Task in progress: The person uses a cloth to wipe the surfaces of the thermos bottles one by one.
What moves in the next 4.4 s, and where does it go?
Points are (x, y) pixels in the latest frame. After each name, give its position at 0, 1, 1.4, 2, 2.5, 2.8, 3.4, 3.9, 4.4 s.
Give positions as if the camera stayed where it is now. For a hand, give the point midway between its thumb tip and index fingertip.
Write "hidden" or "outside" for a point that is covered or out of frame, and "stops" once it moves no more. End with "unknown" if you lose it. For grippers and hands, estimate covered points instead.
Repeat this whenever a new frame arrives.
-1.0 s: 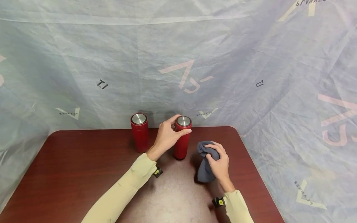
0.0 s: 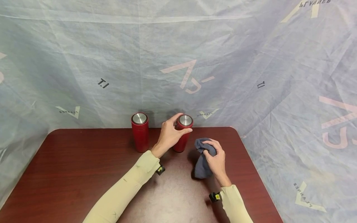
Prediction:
red thermos bottle: (182, 135) (183, 135) (183, 135) (181, 139) (177, 144) (176, 147) (176, 148) (177, 145) (178, 144)
dark gray cloth: (204, 157) (204, 156) (204, 155) (205, 153) (207, 147) (207, 141) (196, 137) stops
left hand: (188, 121) (184, 128) (187, 130) (185, 134) (182, 138) (181, 139) (183, 142) (183, 144) (181, 144)
right hand: (204, 146) (204, 145) (204, 145) (205, 143) (207, 141) (207, 137) (195, 137) (192, 135) (191, 129)

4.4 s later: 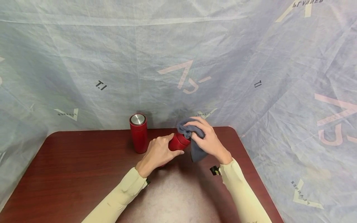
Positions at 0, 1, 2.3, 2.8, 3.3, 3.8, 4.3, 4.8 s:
dark gray cloth: (194, 137) (195, 141) (197, 146) (202, 157) (200, 165) (192, 170) stops
left hand: (180, 144) (180, 142) (181, 141) (179, 138) (180, 132) (179, 130) stops
right hand: (189, 129) (194, 128) (197, 141) (206, 146) (207, 156) (200, 167) (194, 167) (200, 162)

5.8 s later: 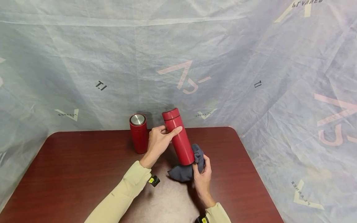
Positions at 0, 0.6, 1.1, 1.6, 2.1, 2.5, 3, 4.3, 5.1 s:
dark gray cloth: (189, 167) (183, 172) (180, 177) (180, 176) (183, 175) (187, 172) (197, 163) (207, 154) (204, 155)
left hand: (178, 128) (179, 128) (177, 126) (175, 125) (174, 126) (173, 126) (175, 129) (186, 131) (185, 134)
right hand: (196, 158) (191, 161) (188, 165) (189, 165) (192, 164) (195, 163) (204, 156) (213, 146) (210, 147)

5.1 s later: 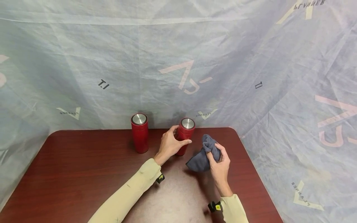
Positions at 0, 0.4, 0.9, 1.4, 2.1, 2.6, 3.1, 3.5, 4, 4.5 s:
dark gray cloth: (205, 155) (202, 157) (193, 163) (186, 169) (175, 167) (165, 159) (160, 152) (158, 151) (158, 151) (157, 148)
left hand: (186, 133) (183, 138) (167, 152) (146, 161) (130, 150) (131, 135) (136, 125) (140, 121) (135, 123) (129, 127)
right hand: (211, 147) (208, 149) (199, 155) (190, 160) (178, 158) (167, 150) (162, 142) (161, 141) stops

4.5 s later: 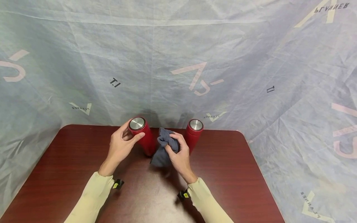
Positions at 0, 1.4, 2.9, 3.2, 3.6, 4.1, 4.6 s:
red thermos bottle: (144, 138) (143, 140) (143, 138) (144, 139) (144, 141) (144, 144) (144, 148)
dark gray cloth: (165, 148) (158, 145) (161, 156) (160, 157) (159, 155) (157, 151) (157, 148)
right hand: (166, 140) (156, 141) (161, 149) (161, 150) (159, 149) (156, 147) (156, 144)

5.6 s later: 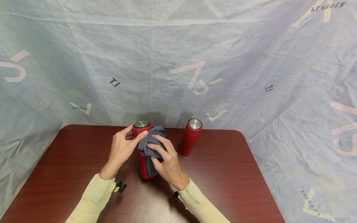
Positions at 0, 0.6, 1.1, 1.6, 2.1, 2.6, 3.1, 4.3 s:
red thermos bottle: (145, 150) (145, 147) (143, 146) (143, 145) (141, 144) (140, 143) (142, 145) (144, 150)
dark gray cloth: (152, 146) (148, 152) (146, 158) (146, 163) (146, 168) (146, 169) (147, 166) (150, 156)
left hand: (141, 127) (141, 123) (139, 123) (138, 122) (136, 121) (135, 121) (137, 123) (139, 129)
right hand: (150, 149) (145, 159) (143, 167) (144, 172) (144, 178) (145, 180) (144, 176) (148, 160)

